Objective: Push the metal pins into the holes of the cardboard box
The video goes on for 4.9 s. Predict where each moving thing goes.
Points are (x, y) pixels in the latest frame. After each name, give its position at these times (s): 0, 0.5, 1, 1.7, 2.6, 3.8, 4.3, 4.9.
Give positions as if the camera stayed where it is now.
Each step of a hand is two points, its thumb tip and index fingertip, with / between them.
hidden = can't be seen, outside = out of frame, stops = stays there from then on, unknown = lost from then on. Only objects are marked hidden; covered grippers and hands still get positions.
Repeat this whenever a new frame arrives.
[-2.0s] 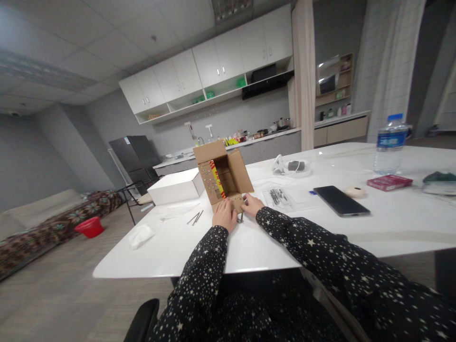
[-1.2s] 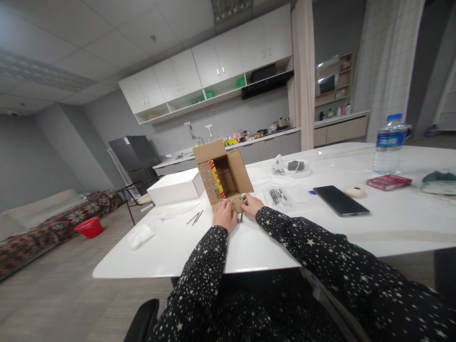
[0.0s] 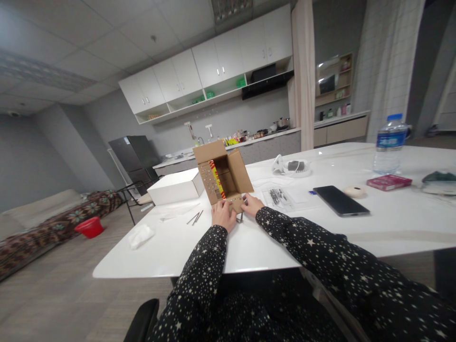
left hand: (233, 211)/(232, 204) (233, 211)/(232, 204) (233, 210)/(231, 203) (230, 208)/(230, 202) (227, 203)/(229, 197) (225, 204)/(227, 201) (225, 202)/(227, 199) (230, 201)/(232, 198)

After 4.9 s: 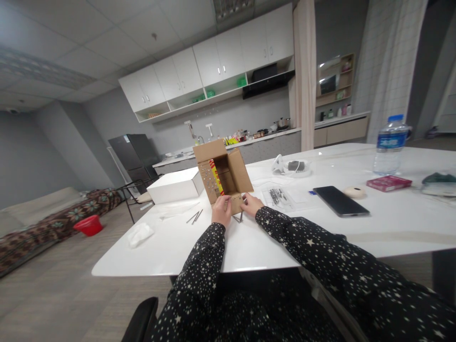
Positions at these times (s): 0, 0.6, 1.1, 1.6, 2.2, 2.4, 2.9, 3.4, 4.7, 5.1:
left hand: (230, 201)/(232, 198) (239, 208)/(242, 205) (239, 211)/(244, 209) (240, 213)/(245, 212) (243, 218)/(247, 216) stops

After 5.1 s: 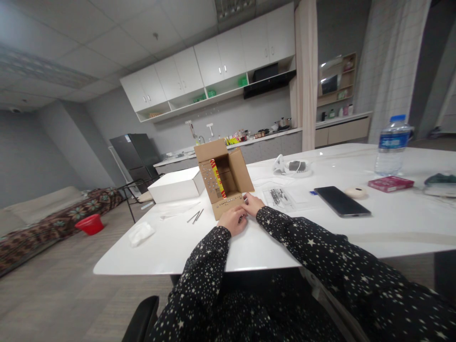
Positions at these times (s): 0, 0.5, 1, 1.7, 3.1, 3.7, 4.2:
left hand: (244, 219)/(248, 218) (246, 218)/(249, 217) (245, 218)/(249, 218) (237, 210)/(239, 201) (234, 209)/(233, 202) stops

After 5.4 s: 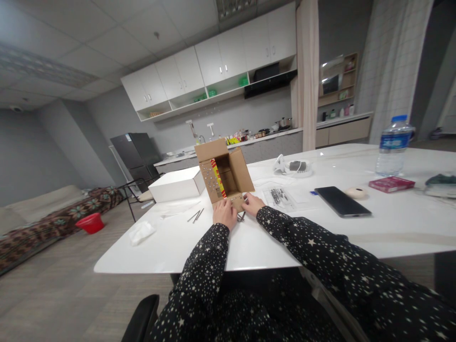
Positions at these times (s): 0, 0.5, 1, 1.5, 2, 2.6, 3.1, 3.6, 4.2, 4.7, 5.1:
left hand: (233, 209)/(233, 204) (234, 210)/(235, 205) (234, 208)/(233, 203) (233, 207)/(232, 200) (231, 206)/(230, 200) (230, 204)/(229, 198) (230, 202)/(228, 198) (228, 202)/(226, 199) (226, 201)/(226, 198) stops

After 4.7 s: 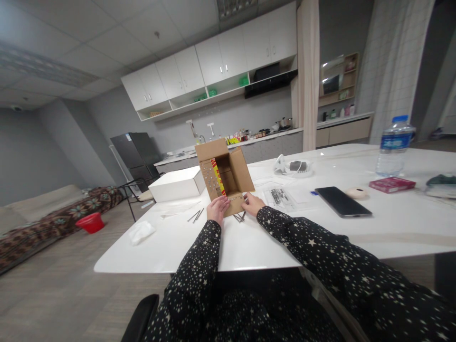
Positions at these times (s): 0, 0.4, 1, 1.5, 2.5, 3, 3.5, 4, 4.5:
left hand: (224, 201)/(225, 197) (223, 200)/(224, 197) (224, 200)/(225, 198) (224, 201)/(224, 197) (223, 200)/(224, 197) (225, 201)/(226, 199) (232, 204)/(233, 204) (226, 202)/(228, 201) (225, 202)/(227, 201)

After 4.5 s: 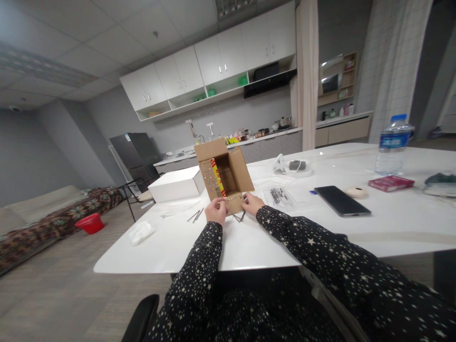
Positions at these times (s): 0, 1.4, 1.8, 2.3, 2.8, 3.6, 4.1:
left hand: (225, 202)/(227, 201) (234, 210)/(235, 210) (233, 210)/(236, 210) (237, 216)/(240, 217) stops
right hand: (243, 204)/(243, 200) (244, 204)/(243, 199) (248, 208)/(247, 207) (247, 210)/(248, 210) (247, 209)/(248, 208) (246, 207)/(246, 207) (246, 216)/(242, 215)

